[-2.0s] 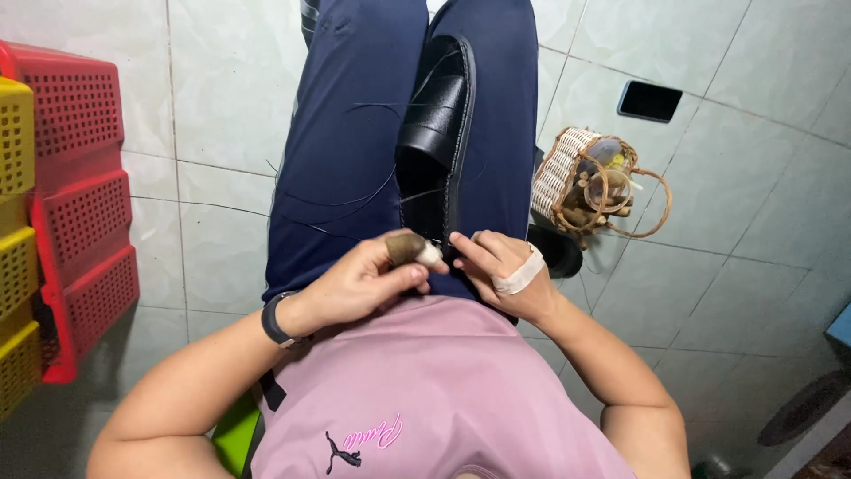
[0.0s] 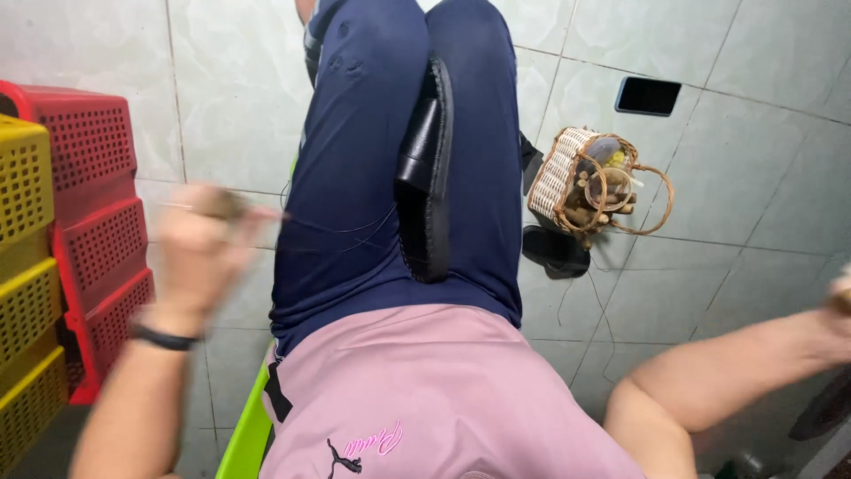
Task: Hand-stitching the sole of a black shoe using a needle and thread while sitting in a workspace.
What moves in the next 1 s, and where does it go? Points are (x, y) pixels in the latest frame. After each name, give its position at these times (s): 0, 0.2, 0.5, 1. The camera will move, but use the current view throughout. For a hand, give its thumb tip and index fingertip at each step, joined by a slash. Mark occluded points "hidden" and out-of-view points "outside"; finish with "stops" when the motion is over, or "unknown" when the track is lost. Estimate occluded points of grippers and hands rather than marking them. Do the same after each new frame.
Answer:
black leather shoe: (425, 170) (425, 170) (425, 170) (435, 131)
wooden-handled stitching awl: hidden (726, 256) (485, 277) (489, 255)
thin black thread: (339, 230) (256, 239) (405, 269) hidden
left hand: (271, 210)/(238, 226) (225, 197)/(188, 157) (404, 277)/(381, 270) (440, 187)/(427, 210)

